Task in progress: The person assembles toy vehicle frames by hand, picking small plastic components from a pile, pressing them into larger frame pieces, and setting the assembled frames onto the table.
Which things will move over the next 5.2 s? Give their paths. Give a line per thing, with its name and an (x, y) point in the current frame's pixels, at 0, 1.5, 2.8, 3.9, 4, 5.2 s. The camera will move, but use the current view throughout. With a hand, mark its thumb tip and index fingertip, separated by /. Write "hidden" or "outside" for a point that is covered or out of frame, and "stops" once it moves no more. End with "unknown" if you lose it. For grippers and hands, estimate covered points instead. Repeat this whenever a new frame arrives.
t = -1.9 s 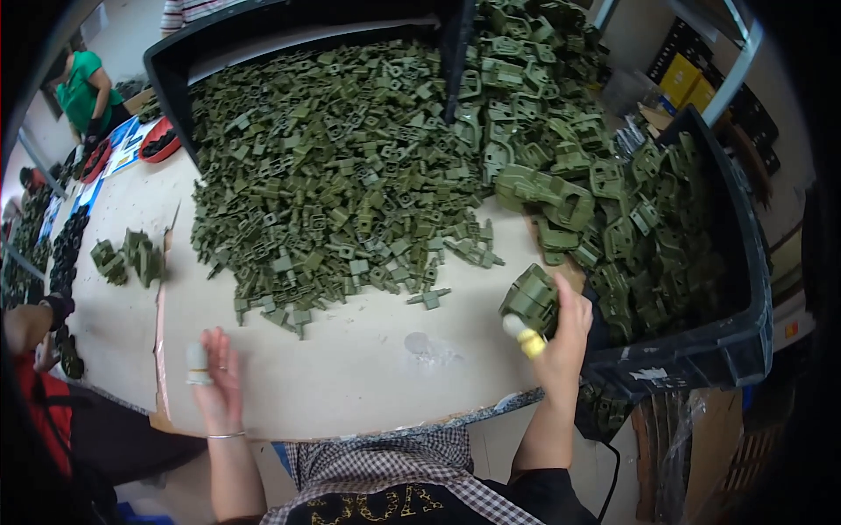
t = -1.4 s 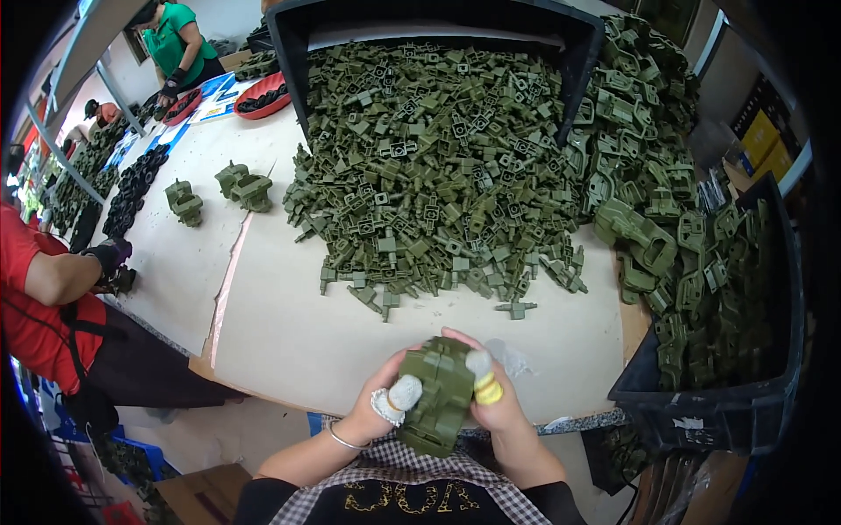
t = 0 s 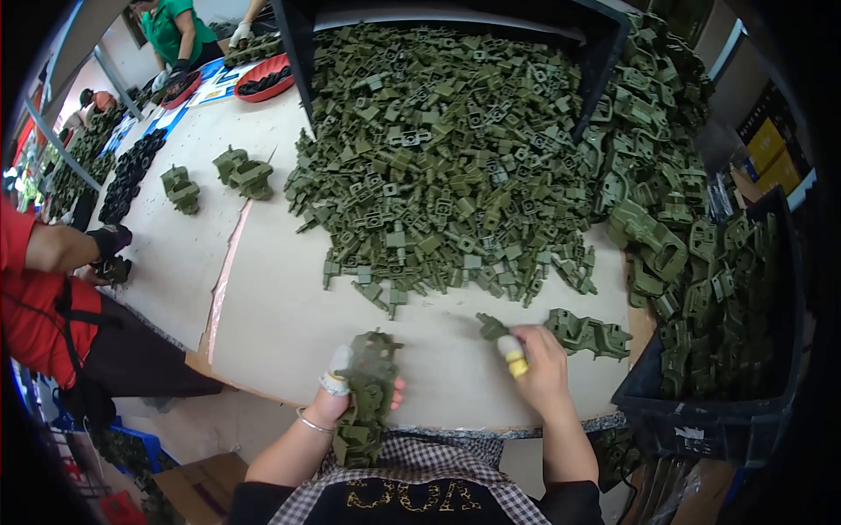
green toy vehicle frame half: (367, 398) (428, 458) (358, 341) (455, 337) (460, 339) (478, 373)
left hand: (334, 344)/(390, 350) (416, 477)/(436, 442) (310, 371)/(359, 364) (405, 412)/(397, 365) (407, 415)/(400, 365) (422, 426)/(417, 360)
right hand: (514, 349)/(516, 333) (460, 440)/(441, 423) (504, 348)/(504, 333) (445, 407)/(448, 398) (445, 406)/(447, 396) (439, 397)/(434, 377)

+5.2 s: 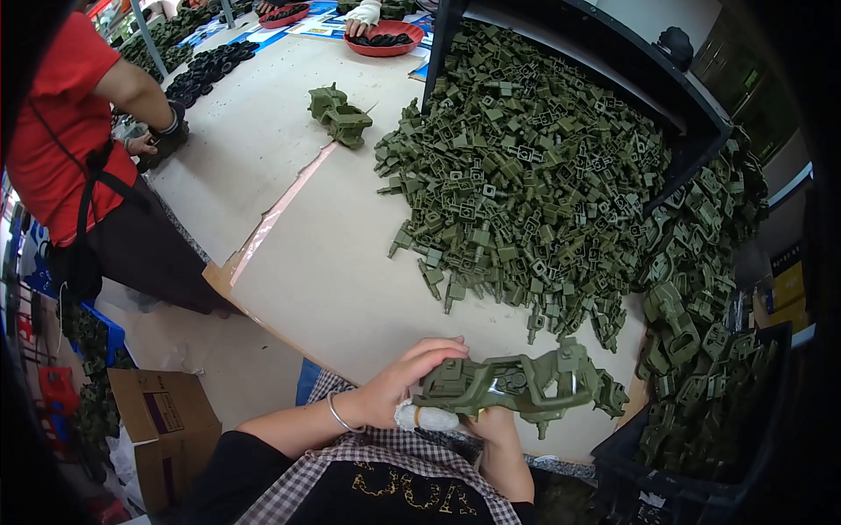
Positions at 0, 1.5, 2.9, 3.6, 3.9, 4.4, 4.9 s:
green toy vehicle frame half: (506, 383) (414, 332) (419, 363) (423, 368) (417, 372) (400, 343) (444, 349)
green toy vehicle frame half: (607, 391) (607, 391) (452, 372) (460, 372) (453, 376) (428, 344) (451, 367)
left hand: (445, 417)/(466, 353) (378, 325)/(410, 319) (377, 314)/(429, 310) (436, 357)/(445, 329) (431, 360)/(433, 332) (370, 303)/(413, 295) (438, 351)/(458, 292)
right hand: (453, 396)/(457, 375) (562, 406)/(599, 376) (440, 415)/(487, 340) (441, 360)/(483, 307) (438, 359)/(474, 308) (477, 353)/(507, 297) (464, 381)/(471, 332)

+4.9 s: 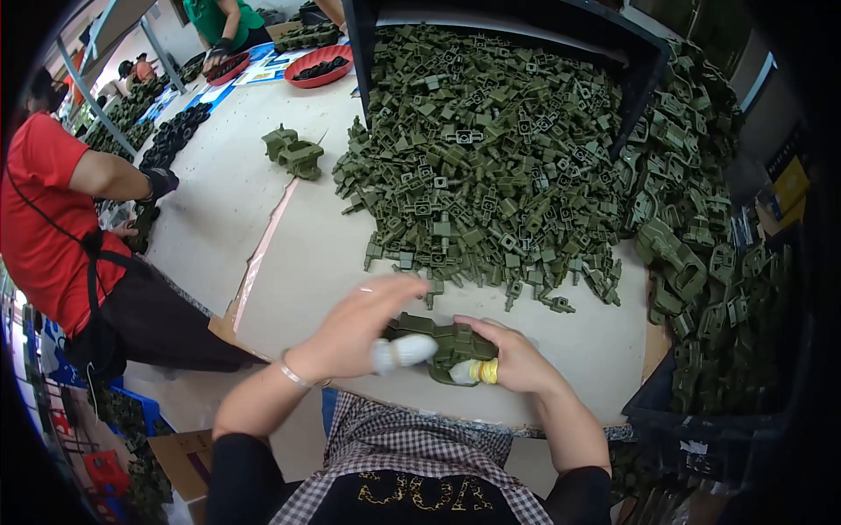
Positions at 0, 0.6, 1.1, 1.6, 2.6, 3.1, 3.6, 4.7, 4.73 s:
green toy vehicle frame half: (434, 344) (428, 344) (434, 320) (446, 320) (275, 182) (273, 204) stops
green toy vehicle frame half: (444, 360) (437, 359) (437, 333) (459, 330) (283, 189) (283, 213) stops
green toy vehicle frame half: (668, 262) (668, 262) (668, 262) (668, 262) (670, 261) (645, 258) (401, 348) (387, 301) (386, 301)
green toy vehicle frame half: (678, 255) (678, 255) (678, 255) (678, 255) (677, 254) (653, 260) (431, 354) (564, 366) (564, 366)
left hand: (422, 346)/(426, 286) (431, 348)/(435, 325) (379, 343)/(385, 297) (390, 349)/(390, 305) (236, 229)/(250, 220) (239, 251)/(247, 240) (396, 334)/(404, 308) (374, 260)/(383, 252) (371, 263)/(380, 255)
right hand: (463, 370)/(459, 321) (464, 357)/(452, 315) (451, 346)/(458, 290) (410, 339)/(400, 295) (637, 265)/(668, 243) (667, 289)/(676, 274) (452, 398)/(465, 360) (559, 313)/(565, 297) (561, 314)/(567, 300)

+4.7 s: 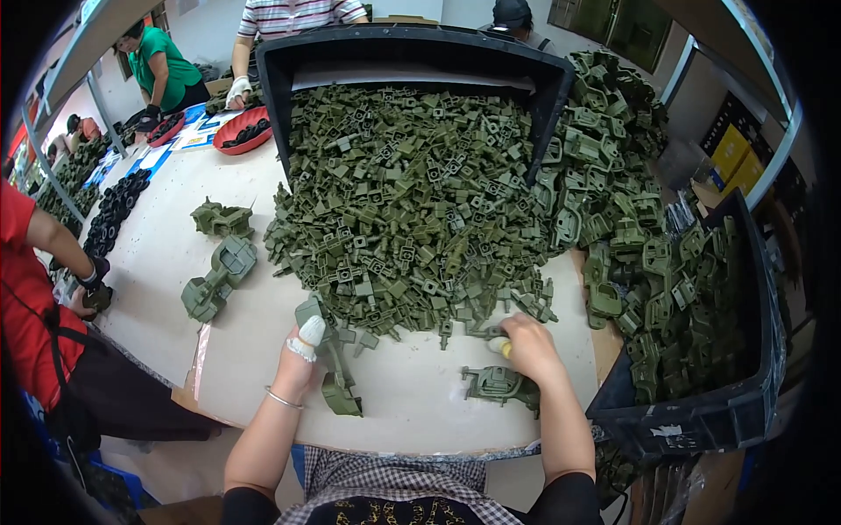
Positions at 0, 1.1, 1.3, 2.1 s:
green toy vehicle frame half: (328, 357) (384, 454) (390, 446) (390, 463)
left hand: (310, 323)/(319, 314) (406, 456)/(407, 396) (405, 450)/(407, 390) (401, 466)/(408, 445)
right hand: (501, 342)/(505, 327) (425, 437)/(428, 429) (429, 436)/(427, 430) (423, 441)/(415, 427)

